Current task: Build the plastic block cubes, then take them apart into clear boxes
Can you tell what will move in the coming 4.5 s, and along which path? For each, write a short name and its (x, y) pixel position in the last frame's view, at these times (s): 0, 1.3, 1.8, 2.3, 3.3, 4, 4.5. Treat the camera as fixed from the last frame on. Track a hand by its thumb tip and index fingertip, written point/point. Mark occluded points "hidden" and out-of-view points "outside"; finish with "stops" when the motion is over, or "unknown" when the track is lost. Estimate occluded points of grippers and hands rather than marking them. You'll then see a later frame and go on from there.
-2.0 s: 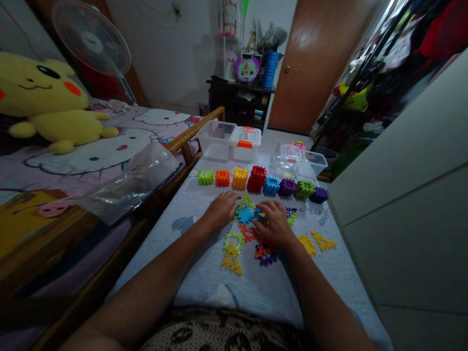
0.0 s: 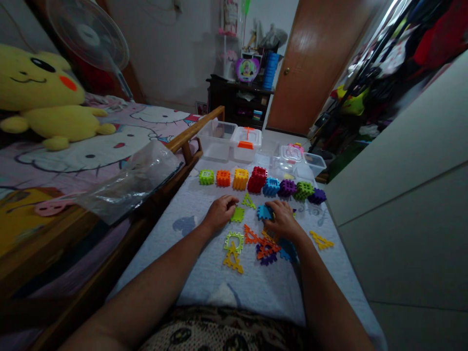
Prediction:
solid blue square tile: (264, 211) (274, 179) stops
blue openwork square tile: (263, 214) (273, 182) hidden hidden hidden hidden hidden
yellow patterned square tile: hidden (269, 216) (269, 216) (268, 215) (260, 215) stops
yellow square frame tile: (269, 235) (269, 235) (269, 235) (269, 235) (269, 231) (267, 219) (261, 212)
right hand: (268, 221)/(264, 206) (274, 188)/(274, 176) (281, 187)/(281, 175) (267, 224)/(269, 213) (274, 234)/(275, 229) (266, 226)/(267, 214) (262, 222)/(261, 208)

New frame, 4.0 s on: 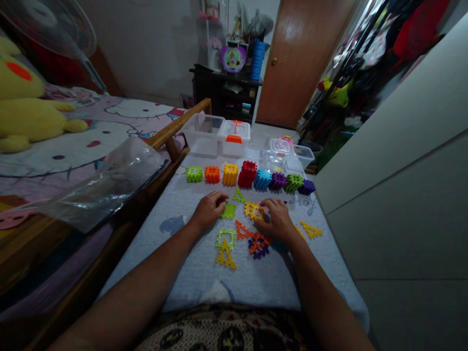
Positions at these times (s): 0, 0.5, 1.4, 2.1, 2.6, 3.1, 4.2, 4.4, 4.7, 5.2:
yellow patterned square tile: (251, 210) (251, 210) (252, 211) (247, 202) (231, 166) (232, 170) hidden hidden hidden hidden
yellow square frame tile: (258, 214) (252, 207) (252, 208) (247, 199) (231, 163) stops
solid yellow square tile: (297, 236) (297, 236) (297, 236) hidden hidden hidden (263, 209) (246, 214) (244, 223) (244, 218)
left hand: (224, 204)/(229, 200) (224, 204)/(229, 200) (251, 220)/(254, 204) (245, 208)/(248, 195) (229, 172)/(231, 162) (232, 175)/(234, 161) (231, 208)/(235, 200) (235, 212)/(238, 200) (244, 230)/(253, 211) (241, 228)/(244, 212)
right hand: (258, 220)/(258, 209) (254, 216)/(252, 203) (278, 212)/(276, 202) (279, 217)/(274, 210) (282, 215)/(277, 211) (288, 214)/(283, 209) (266, 211)/(264, 212) (255, 218)/(254, 214) (273, 209)/(270, 210) (276, 208)/(273, 210)

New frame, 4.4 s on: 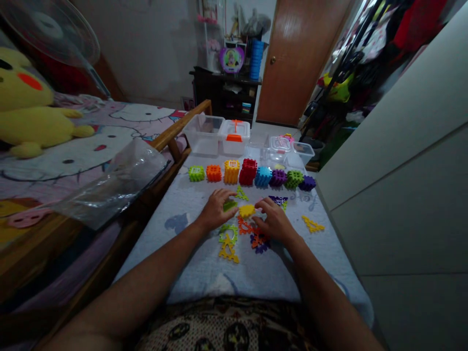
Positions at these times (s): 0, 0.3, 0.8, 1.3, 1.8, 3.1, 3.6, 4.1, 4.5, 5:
blue square tile with cutout center: (281, 236) (281, 236) (281, 236) (281, 236) (281, 236) (275, 202) (268, 170) (264, 171) stops
solid yellow square tile: (247, 210) (246, 219) (246, 214) (233, 160) stops
left hand: (237, 208)/(240, 196) (245, 226)/(254, 208) (243, 224)/(246, 209) (234, 168)/(232, 156) (233, 171)/(232, 161) (230, 204)/(232, 199) (229, 205)/(231, 198) (226, 217)/(232, 205) (226, 199)/(223, 208) (228, 209)/(226, 194)
right hand: (256, 214)/(255, 210) (274, 205)/(271, 206) (277, 203)/(274, 206) (278, 204)/(276, 206) (279, 204)/(276, 206) (273, 208)/(271, 195) (266, 175)/(265, 167) (259, 191)/(257, 184) (251, 203)/(247, 201) (259, 200)/(256, 199)

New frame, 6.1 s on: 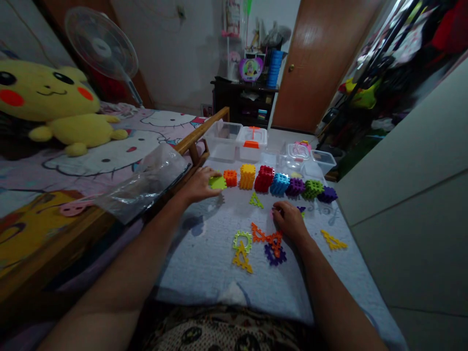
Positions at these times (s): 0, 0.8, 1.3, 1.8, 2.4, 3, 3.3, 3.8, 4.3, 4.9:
solid lime square tile: (217, 182) (233, 210) (233, 210) (233, 210) (233, 211) (230, 203) (213, 175) (214, 174) hidden hidden
lime square frame tile: (242, 242) (243, 241) (242, 236) (234, 231) (233, 208) (230, 201) (213, 173) stops
left hand: (222, 192)/(224, 180) (238, 250)/(245, 235) (237, 233)/(236, 230) (236, 243)/(239, 226) (233, 218)/(238, 205) (229, 208)/(231, 196) (213, 181)/(213, 171) (213, 181)/(217, 171) (238, 208)/(243, 198) (275, 272)/(283, 247)

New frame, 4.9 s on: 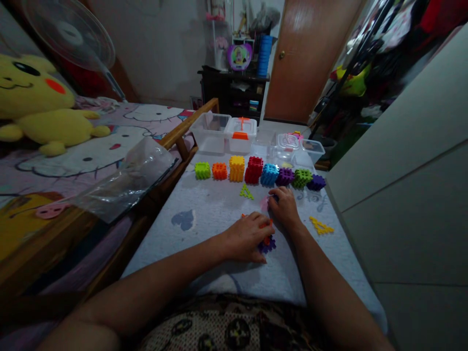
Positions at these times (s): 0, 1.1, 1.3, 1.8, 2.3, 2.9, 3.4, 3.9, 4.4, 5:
dark purple square tile: (267, 244) (256, 215) (257, 213) (261, 204) (283, 183) (297, 188) (322, 176) (318, 178) stops
yellow triangle tile: (231, 249) (231, 249) (235, 236) (235, 227) (235, 217) (235, 212) stops
orange triangle tile: (266, 237) (243, 225) (244, 223) (245, 215) stops
left hand: (264, 260)/(272, 236) (230, 263)/(245, 226) (233, 244)/(244, 228) (238, 210)/(245, 202) (237, 208)/(242, 201) (237, 209)/(241, 202) (237, 209)/(241, 202) (238, 209)/(242, 202) (241, 222)/(243, 205) (238, 220)/(243, 204)
right hand: (272, 198)/(267, 195) (257, 226)/(255, 211) (256, 220)/(255, 210) (259, 211)/(258, 197) (282, 192)/(284, 178) (294, 194)/(299, 184) (322, 183)/(322, 172) (321, 184)/(324, 172) (296, 199)/(293, 194) (292, 195)/(287, 196)

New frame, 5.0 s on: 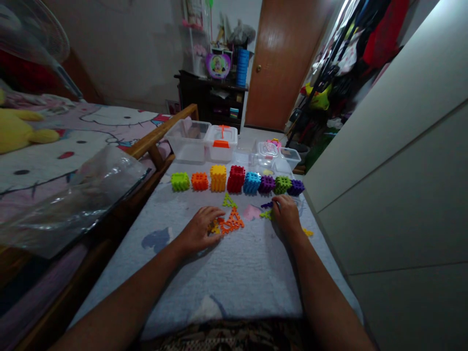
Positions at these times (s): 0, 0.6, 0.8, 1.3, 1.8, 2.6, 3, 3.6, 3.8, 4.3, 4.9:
dark purple triangle tile: (268, 205) (269, 206) (271, 203) (301, 186) (298, 184) stops
yellow triangle tile: (215, 228) (215, 228) (215, 228) (215, 228) (215, 228) (215, 225) (212, 223) (208, 224) (205, 220) (202, 212) (200, 226)
yellow triangle tile: (307, 233) (307, 233) (307, 233) (307, 233) (307, 233) (300, 230) (263, 218) (246, 216) (243, 215) (235, 215) (230, 220)
left hand: (221, 233)/(226, 216) (221, 234)/(225, 214) (221, 234)/(223, 213) (219, 230)/(220, 215) (218, 230)/(221, 215) (217, 227)/(219, 215) (217, 226)/(218, 213) (215, 228)/(211, 218) (214, 224)/(205, 218) (204, 216)/(204, 216) (206, 242)/(213, 215)
right hand: (274, 202)/(269, 203) (279, 208)/(270, 204) (279, 206)/(273, 205) (299, 192)/(301, 194) (295, 188)/(304, 186) (299, 233)/(299, 228) (270, 223)/(264, 222) (251, 221)/(248, 209) (251, 221)/(247, 209) (243, 224)/(238, 209) (239, 225)/(229, 216)

